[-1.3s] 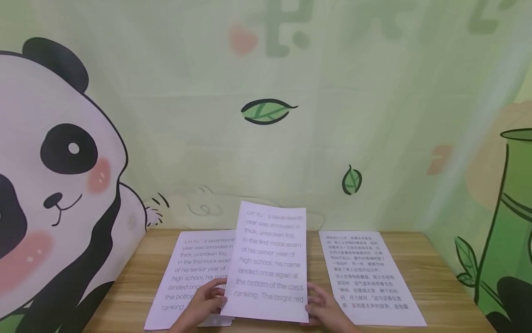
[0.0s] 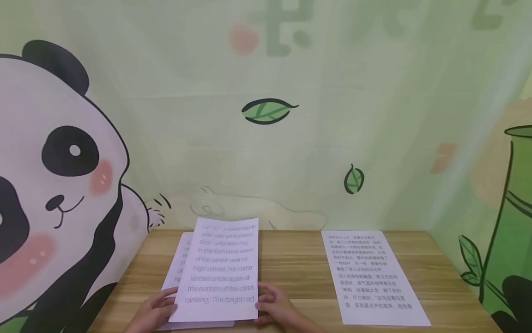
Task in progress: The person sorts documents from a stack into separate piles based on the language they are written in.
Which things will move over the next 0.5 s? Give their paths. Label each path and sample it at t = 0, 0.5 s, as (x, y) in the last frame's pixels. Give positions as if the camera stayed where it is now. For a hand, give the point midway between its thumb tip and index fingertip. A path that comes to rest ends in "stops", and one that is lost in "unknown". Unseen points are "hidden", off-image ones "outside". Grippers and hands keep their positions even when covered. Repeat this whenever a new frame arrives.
white sheet with English text: (220, 268) (203, 276)
left hand: (183, 288) (168, 295)
right hand: (254, 286) (237, 288)

